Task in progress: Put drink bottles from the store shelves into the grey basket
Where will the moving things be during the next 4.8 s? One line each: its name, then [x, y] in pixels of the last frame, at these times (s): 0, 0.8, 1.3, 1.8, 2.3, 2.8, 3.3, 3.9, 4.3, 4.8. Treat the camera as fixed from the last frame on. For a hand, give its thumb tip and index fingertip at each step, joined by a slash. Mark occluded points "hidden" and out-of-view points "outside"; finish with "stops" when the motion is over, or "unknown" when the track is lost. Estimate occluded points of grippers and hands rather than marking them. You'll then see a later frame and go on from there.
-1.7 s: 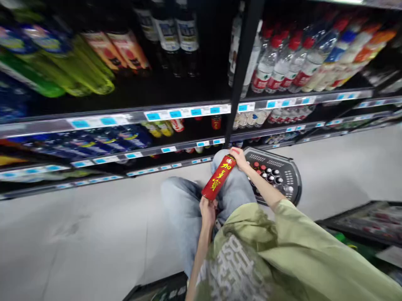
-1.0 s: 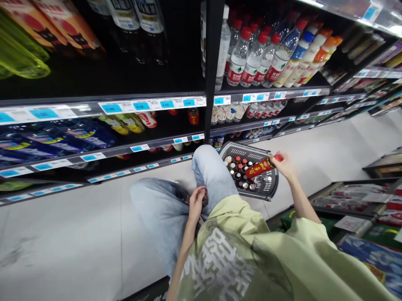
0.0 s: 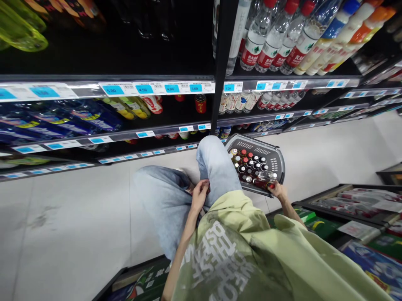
white and red drink bottle with yellow trim: [153, 104] [153, 104] [153, 104] [153, 104] [153, 104] [144, 108] [147, 109] [190, 143] [209, 187] [214, 193]
left hand: [208, 183]/[210, 182] [208, 186]/[210, 185] [208, 187]/[210, 186] [208, 187]/[210, 185] [209, 187]/[211, 185] [208, 186]/[212, 183] [206, 185]/[211, 182] [185, 186]/[191, 182] [190, 196]/[198, 190] [218, 223]/[209, 188]

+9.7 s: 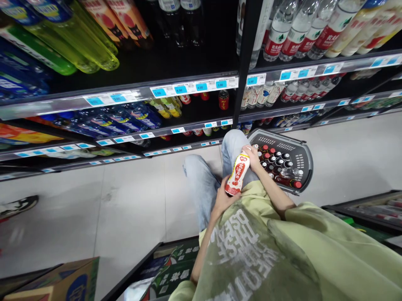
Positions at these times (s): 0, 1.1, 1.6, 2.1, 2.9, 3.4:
left hand: [240, 193]/[231, 176] [224, 186]/[233, 183] [222, 181]/[233, 190] [231, 191]/[233, 178] [240, 193]/[229, 176] [235, 186]/[223, 175]

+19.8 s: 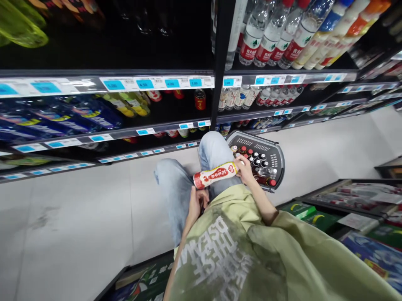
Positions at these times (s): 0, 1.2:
white and red drink bottle with yellow trim: [217, 174] [255, 174]
right hand: [233, 159]/[237, 163] [260, 174]/[262, 173]

